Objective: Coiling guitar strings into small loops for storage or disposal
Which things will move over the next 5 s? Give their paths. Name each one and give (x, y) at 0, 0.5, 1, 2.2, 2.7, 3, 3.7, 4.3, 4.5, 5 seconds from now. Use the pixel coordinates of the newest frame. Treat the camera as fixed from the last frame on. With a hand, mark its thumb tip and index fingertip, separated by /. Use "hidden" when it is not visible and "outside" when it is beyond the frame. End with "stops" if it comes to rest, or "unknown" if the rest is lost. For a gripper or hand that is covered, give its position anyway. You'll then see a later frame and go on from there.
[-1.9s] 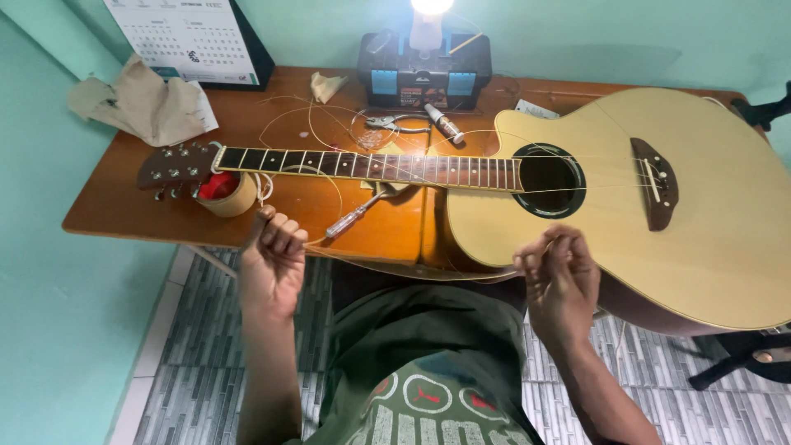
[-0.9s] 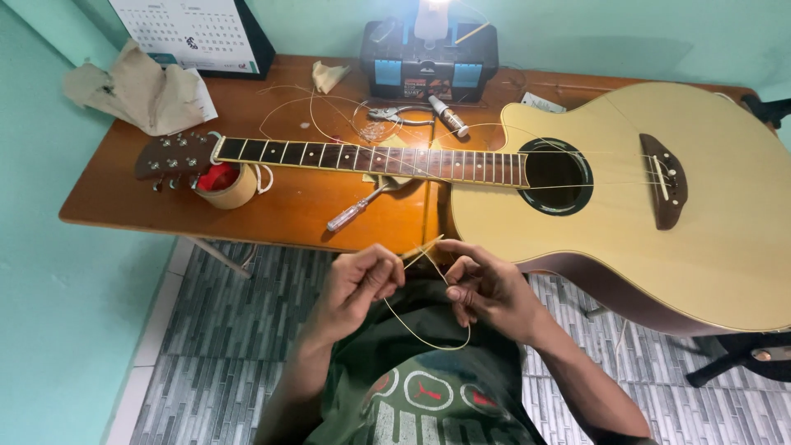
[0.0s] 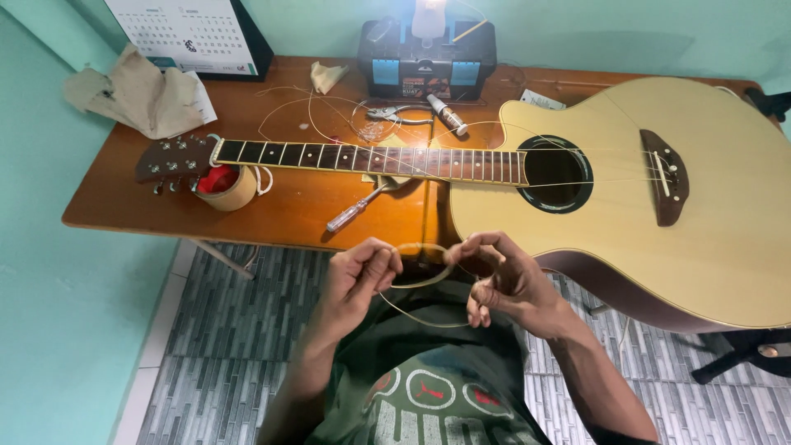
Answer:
thin bronze guitar string: (423, 282) (399, 263) (402, 263) (414, 276) (429, 307) (431, 286) (440, 295) (394, 259) (399, 245) (380, 230)
left hand: (388, 254)/(402, 275) (354, 229)/(371, 244) (349, 228)/(367, 244) (357, 239)/(375, 258) (390, 290)/(401, 315) (386, 277)/(398, 304) (404, 288)/(412, 316) (332, 223)/(341, 225) (332, 227)/(337, 223) (327, 234)/(320, 223)
right hand: (473, 287)/(466, 250) (473, 270)/(463, 262) (499, 258)/(470, 233) (453, 283)/(442, 273) (448, 299)/(418, 278) (444, 313)/(410, 276) (435, 307)/(408, 287) (590, 203)/(598, 186) (603, 205)/(637, 177) (598, 224)/(639, 199)

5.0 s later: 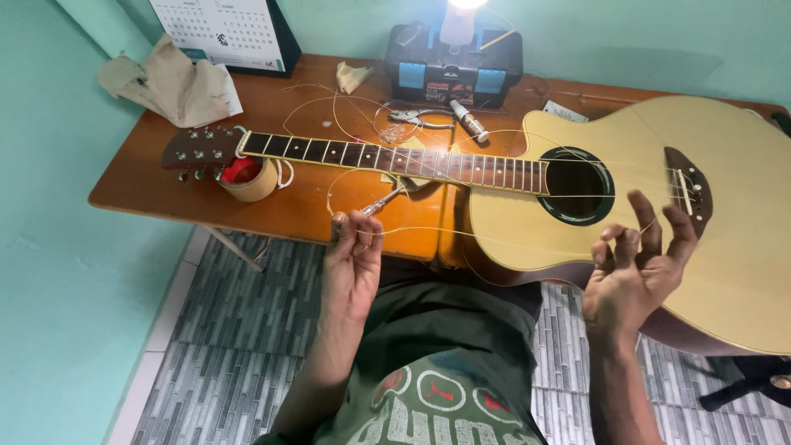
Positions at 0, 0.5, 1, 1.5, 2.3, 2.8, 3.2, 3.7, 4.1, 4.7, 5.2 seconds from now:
thin bronze guitar string: (402, 229) (441, 281) (454, 304) (448, 301) (471, 278) (390, 253) (406, 286) (454, 295) (456, 293) (438, 298) (438, 287)
left hand: (349, 229)/(343, 218) (398, 242)/(417, 255) (438, 273)/(447, 294) (438, 275)/(444, 302) (420, 262)/(434, 274) (340, 228)/(343, 223) (353, 231)/(365, 226) (412, 248)/(427, 259) (422, 251)/(436, 269) (381, 238)/(387, 234) (401, 243)/(417, 246)
right hand: (621, 236)/(665, 214) (506, 256)/(499, 241) (463, 262)/(450, 244) (451, 276)/(446, 272) (526, 209)/(514, 217) (540, 238)/(508, 278) (579, 355)/(491, 357) (468, 277)/(473, 229) (473, 270)/(468, 226) (445, 314)/(445, 336) (476, 311)/(456, 228)

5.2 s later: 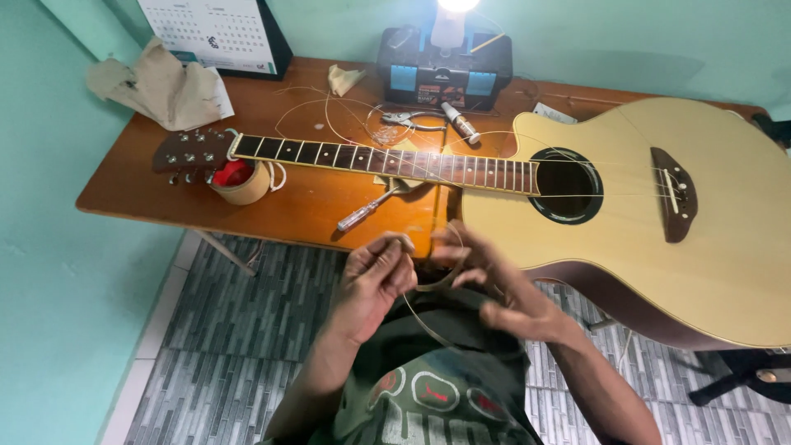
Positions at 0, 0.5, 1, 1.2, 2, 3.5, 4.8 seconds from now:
thin bronze guitar string: (433, 287) (451, 311) (454, 316) (451, 318) (453, 313) (413, 287) (333, 269)
left hand: (395, 244)/(411, 247) (434, 268)/(451, 275) (439, 276)/(446, 298) (434, 270)/(440, 296) (433, 261)/(442, 292) (372, 231)/(387, 235) (234, 216)/(250, 218)
right hand: (470, 310)/(449, 228) (456, 253)/(449, 250) (457, 277)/(450, 290) (449, 292)/(441, 280) (459, 261)/(452, 264) (431, 352)/(420, 332) (599, 409)/(578, 401)

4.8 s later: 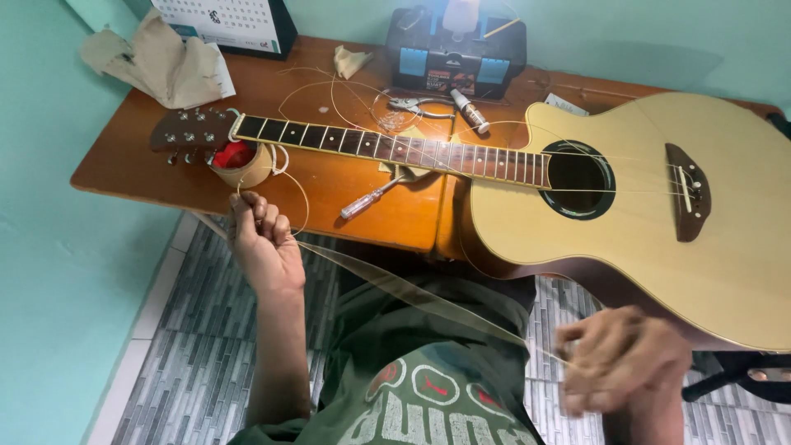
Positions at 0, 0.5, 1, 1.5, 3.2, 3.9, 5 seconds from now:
thin bronze guitar string: (340, 257) (397, 275) (449, 277) (451, 282) (456, 308) (460, 320) (425, 297)
left hand: (236, 198)/(252, 200) (336, 225)/(356, 235) (424, 281)/(432, 289) (434, 291)/(441, 304) (425, 249)/(434, 271) (462, 275)/(463, 285) (406, 241)/(406, 261)
right hand: (613, 408)/(592, 400) (499, 310)/(492, 298) (446, 292)/(444, 234) (470, 283)/(468, 236) (469, 277)/(449, 270) (461, 256)/(477, 285) (528, 289)/(515, 259)

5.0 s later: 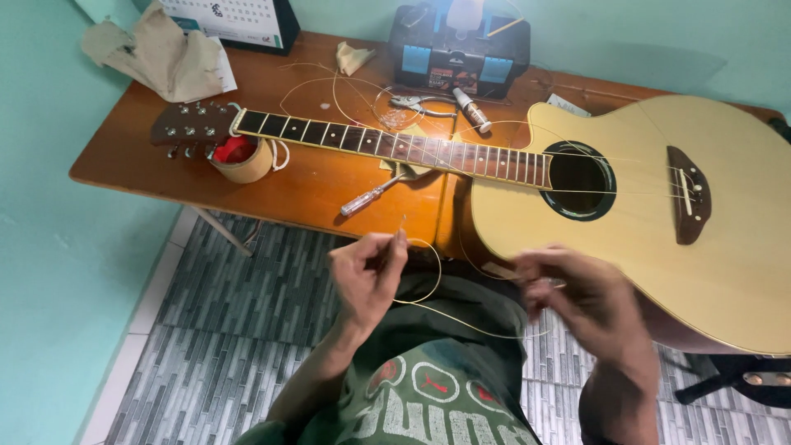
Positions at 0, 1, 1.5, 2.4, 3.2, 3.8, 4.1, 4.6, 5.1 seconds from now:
thin bronze guitar string: (423, 297) (447, 307) (450, 317) (435, 279) (470, 290) (455, 282) (463, 295) (461, 311) (451, 280)
left hand: (405, 240)/(404, 261) (429, 275)/(430, 278) (428, 253)/(430, 265) (422, 236)/(424, 248) (460, 277)/(462, 277) (453, 273)/(457, 266) (457, 278)/(459, 273) (465, 284)/(468, 279) (447, 256)/(449, 252)
right hand: (526, 290)/(513, 260) (560, 222)/(565, 222) (585, 309)/(555, 214) (522, 269)/(493, 239) (458, 284)/(429, 267) (455, 299)/(444, 255) (462, 297)/(445, 293) (481, 247)/(472, 256) (602, 249)/(588, 244)

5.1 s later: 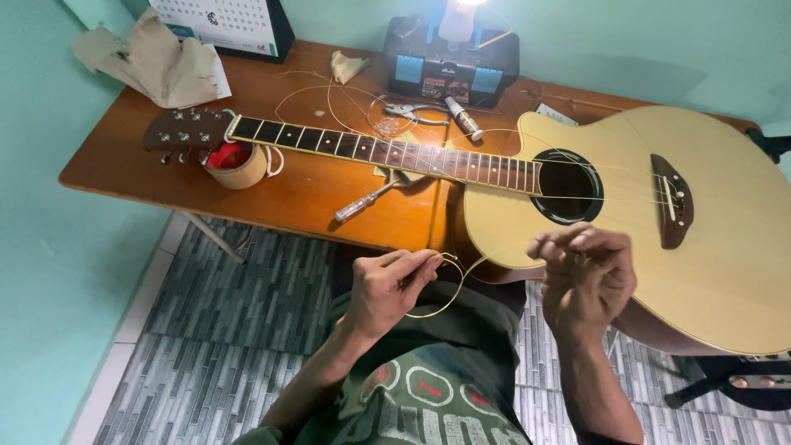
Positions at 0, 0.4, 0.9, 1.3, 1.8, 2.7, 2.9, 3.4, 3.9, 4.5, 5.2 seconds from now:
thin bronze guitar string: (445, 284) (432, 287) (417, 251) (408, 241) (415, 244) (437, 241) (447, 249) (442, 249) (433, 253) (430, 284) (437, 266)
left hand: (441, 260)/(443, 256) (426, 247)/(429, 245) (385, 233)/(397, 227) (367, 235)/(376, 231) (381, 246)/(384, 236) (402, 242)/(398, 234) (416, 253)/(411, 242) (414, 249)/(408, 253) (430, 243)/(430, 248) (441, 272)/(448, 265) (434, 252)/(429, 242)
right hand: (592, 253)/(578, 248) (457, 272)/(448, 254) (421, 274)/(419, 263) (409, 307)/(408, 264) (405, 323)/(403, 267) (456, 269)/(487, 222) (446, 271)/(493, 218) (427, 295)/(478, 219) (464, 264)/(473, 220) (431, 309)/(410, 293) (507, 264)/(488, 266)

